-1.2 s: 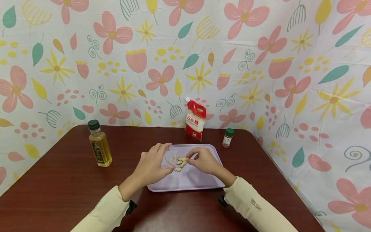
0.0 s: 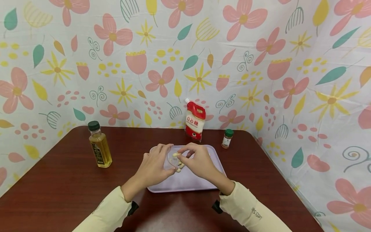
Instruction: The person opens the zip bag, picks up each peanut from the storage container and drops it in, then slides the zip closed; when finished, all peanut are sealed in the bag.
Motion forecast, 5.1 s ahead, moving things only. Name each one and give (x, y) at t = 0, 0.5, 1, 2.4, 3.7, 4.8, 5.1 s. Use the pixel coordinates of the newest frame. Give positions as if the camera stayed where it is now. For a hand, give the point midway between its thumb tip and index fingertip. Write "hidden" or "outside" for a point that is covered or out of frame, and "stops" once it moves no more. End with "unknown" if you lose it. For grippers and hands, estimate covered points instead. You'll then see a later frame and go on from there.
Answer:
peanut in shell: (178, 170) (178, 170) (178, 170) (178, 170) (177, 170) (179, 162) (180, 159)
right hand: (184, 155) (181, 156) (185, 156) (183, 166) (183, 171) (185, 163) (188, 161)

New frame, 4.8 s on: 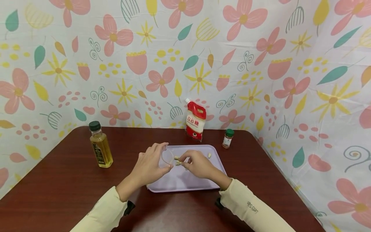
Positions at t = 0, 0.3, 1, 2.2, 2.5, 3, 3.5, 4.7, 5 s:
peanut in shell: (180, 162) (181, 159) (180, 153) hidden hidden hidden hidden hidden hidden
right hand: (186, 163) (189, 161) (187, 156) (179, 155) (181, 155) (187, 156) (191, 158) (194, 165) (193, 166)

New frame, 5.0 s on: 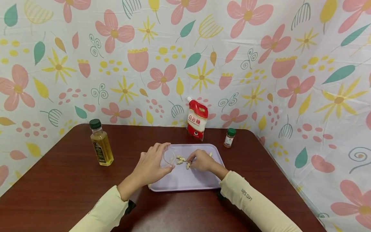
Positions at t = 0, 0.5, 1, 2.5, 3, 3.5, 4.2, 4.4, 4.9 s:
peanut in shell: (188, 166) (188, 166) (189, 164) (186, 154) (181, 153) (177, 153) (176, 152) hidden hidden
right hand: (195, 165) (196, 166) (196, 165) (194, 156) (188, 155) (185, 155) (183, 154) (184, 154) (189, 155)

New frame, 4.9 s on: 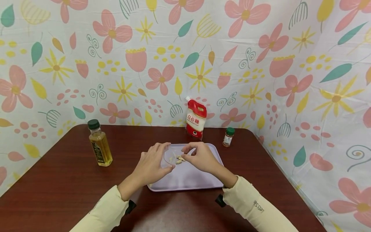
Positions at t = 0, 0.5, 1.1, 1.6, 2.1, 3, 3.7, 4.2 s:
right hand: (188, 154) (196, 154) (204, 154) (209, 154) (212, 154) (216, 156) (215, 157) (208, 157)

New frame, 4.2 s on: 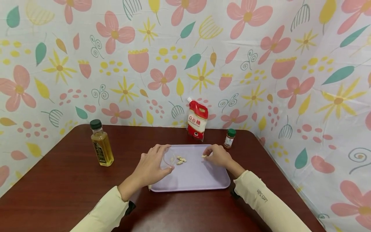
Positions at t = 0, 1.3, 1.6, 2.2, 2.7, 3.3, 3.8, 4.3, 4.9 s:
peanut in shell: (205, 156) (188, 153) (184, 153) (178, 153) hidden hidden hidden hidden hidden
right hand: (210, 158) (193, 155) (190, 154) (184, 155) (181, 155) (185, 153) (188, 153) (189, 156) (190, 160)

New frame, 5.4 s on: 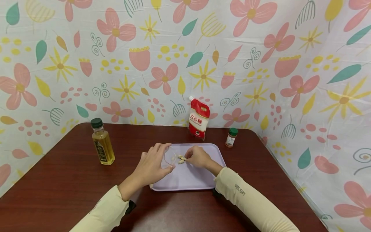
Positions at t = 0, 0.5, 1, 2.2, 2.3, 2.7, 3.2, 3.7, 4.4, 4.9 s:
peanut in shell: (184, 159) (184, 158) (183, 158) (185, 151) (185, 150) (181, 151) (176, 152) hidden hidden hidden
right hand: (191, 160) (191, 160) (191, 159) (192, 152) (192, 152) (189, 152) (184, 154) (183, 154) (189, 151) (188, 154)

